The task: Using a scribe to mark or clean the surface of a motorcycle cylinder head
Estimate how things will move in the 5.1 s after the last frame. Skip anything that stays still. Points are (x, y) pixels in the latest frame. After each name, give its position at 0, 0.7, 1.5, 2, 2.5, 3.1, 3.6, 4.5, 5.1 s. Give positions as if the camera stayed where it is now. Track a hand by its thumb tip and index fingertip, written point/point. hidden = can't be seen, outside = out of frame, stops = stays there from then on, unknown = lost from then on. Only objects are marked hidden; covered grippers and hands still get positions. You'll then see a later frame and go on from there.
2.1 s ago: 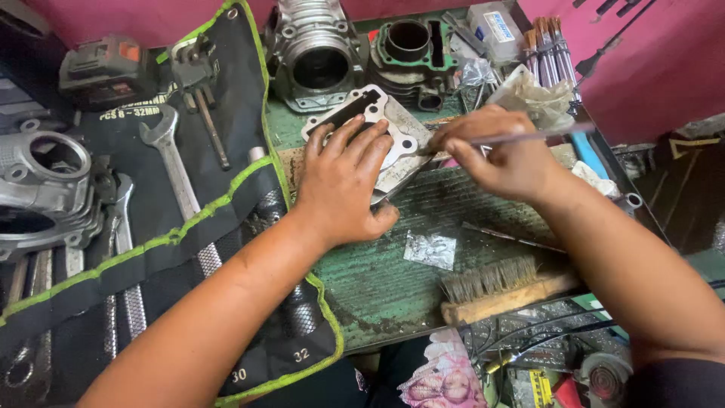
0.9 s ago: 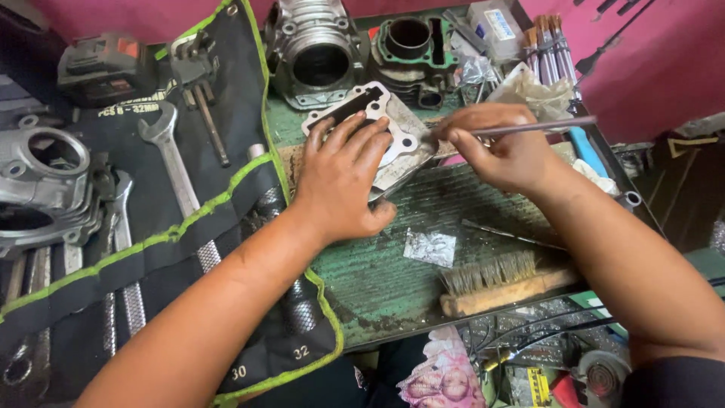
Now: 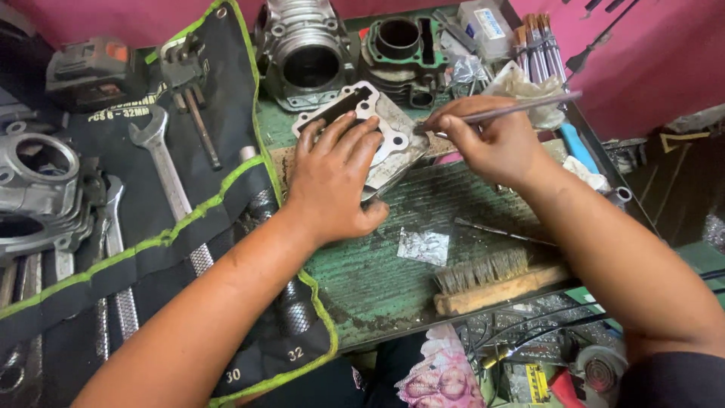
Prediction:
thin lilac-handled brush (scribe): (498, 112) (487, 147) (475, 161) (477, 155) (479, 143) (475, 165) (466, 202) (496, 132) (476, 174)
left hand: (373, 204)/(380, 136) (396, 197)/(381, 137) (407, 211)/(380, 141) (403, 204)/(385, 149) stops
right hand: (444, 119)/(436, 129) (436, 138)/(432, 135) (422, 150)/(414, 149) (424, 147)/(419, 143) (435, 133)/(427, 122) (423, 157)/(417, 143) (427, 183)/(413, 164) (440, 128)/(431, 124) (421, 165)/(411, 157)

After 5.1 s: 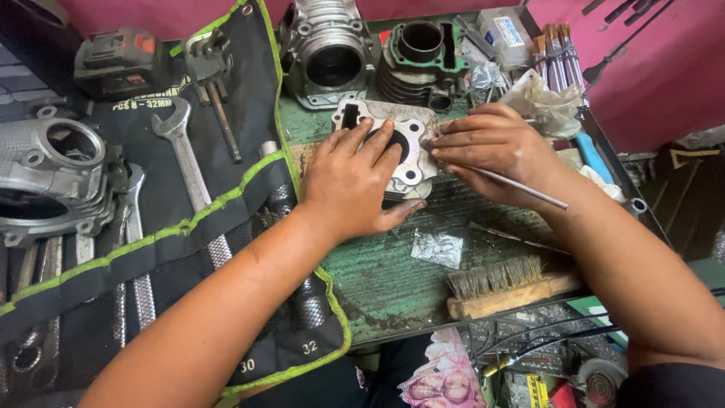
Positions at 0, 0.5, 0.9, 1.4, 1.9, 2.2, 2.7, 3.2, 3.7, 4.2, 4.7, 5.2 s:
thin lilac-handled brush (scribe): (498, 178) (501, 165) (504, 165) (504, 166) (504, 171) (501, 170) (506, 158) (506, 155) (502, 163) (503, 177) (505, 165) (503, 175)
left hand: (420, 204)/(399, 148) (421, 203)/(384, 164) (419, 204)/(383, 165) (420, 205)/(383, 165) (420, 204)/(382, 164) (413, 209)/(382, 163) (414, 207)/(383, 165) (417, 206)/(382, 163) (417, 206)/(383, 162) (417, 208)/(382, 165) (415, 212)/(380, 165) (437, 225)/(392, 170)
right hand: (443, 167)/(433, 159) (453, 152)/(443, 148) (452, 154)/(439, 151) (451, 159)/(444, 153) (447, 169)/(439, 166) (449, 161)/(436, 158) (460, 147)/(445, 146) (461, 146)/(444, 141) (459, 155)/(440, 150) (453, 160)/(434, 169) (454, 156)/(441, 156) (454, 162)/(437, 161)

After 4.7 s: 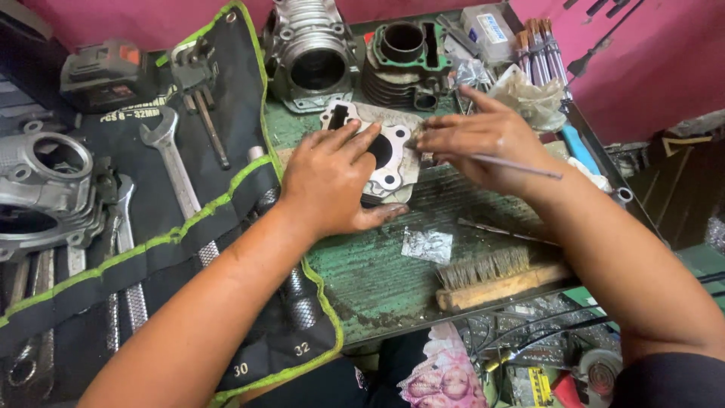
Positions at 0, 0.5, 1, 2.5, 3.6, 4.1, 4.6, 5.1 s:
thin lilac-handled brush (scribe): (486, 160) (484, 170) (478, 192) (491, 169) (496, 183) (493, 194) (496, 181) (488, 209)
left hand: (401, 210)/(364, 165) (421, 221)/(377, 170) (396, 216)/(377, 169) (387, 215)/(372, 170) (386, 216)/(372, 166) (391, 210)/(370, 167) (404, 204)/(374, 166) (401, 202)/(373, 167)
right hand: (436, 153)/(423, 153) (437, 158)/(419, 158) (432, 178)/(408, 187) (437, 164)/(422, 165) (440, 178)/(430, 179) (442, 193)/(425, 195) (442, 177)/(429, 177) (438, 193)/(417, 198)

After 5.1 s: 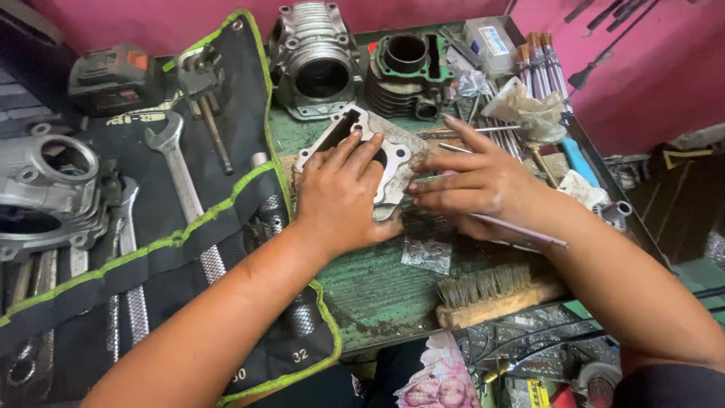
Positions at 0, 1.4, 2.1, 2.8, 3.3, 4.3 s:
thin lilac-handled brush (scribe): (487, 220) (496, 195) (501, 175) (505, 171) (520, 150) (497, 126)
left hand: (401, 211)/(374, 176) (388, 226)/(394, 141) (387, 227)/(407, 155) stops
right hand: (438, 203)/(417, 208) (448, 190)/(431, 191) (449, 176)/(435, 174) (447, 176)/(433, 177) (458, 155)/(446, 153) (437, 142)/(439, 164)

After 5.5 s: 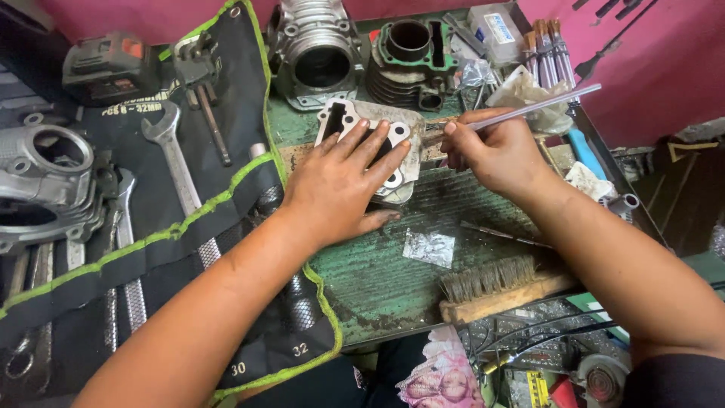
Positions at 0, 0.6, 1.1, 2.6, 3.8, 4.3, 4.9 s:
thin lilac-handled brush (scribe): (511, 114) (510, 117) (504, 143) (489, 170) (490, 162) (498, 167) (498, 169)
left hand: (392, 219)/(409, 147) (393, 218)/(408, 145) (396, 218)/(399, 129) (397, 217)/(393, 136) stops
right hand: (445, 127)/(449, 155) (443, 129)/(449, 157) (436, 156)/(434, 171) (426, 165)/(430, 182) (430, 158)/(437, 178) (429, 170)/(448, 189) (429, 170)/(444, 193)

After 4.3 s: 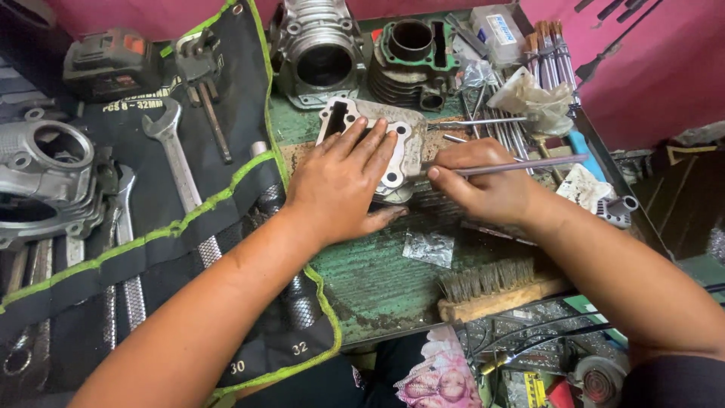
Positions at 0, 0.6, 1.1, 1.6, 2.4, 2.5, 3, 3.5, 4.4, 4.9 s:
thin lilac-handled brush (scribe): (498, 168) (498, 170) (497, 163) (504, 148) (513, 140) (513, 138) (505, 122) (507, 124) (498, 175) (509, 163)
right hand: (430, 170)/(448, 190) (429, 170)/(444, 193) (429, 162)/(441, 186) (439, 144)/(444, 173) (441, 149)/(447, 165) (441, 146)/(445, 160) (439, 127)/(449, 150) (439, 129)/(449, 152) (442, 159)/(435, 149) (439, 165)/(430, 164)

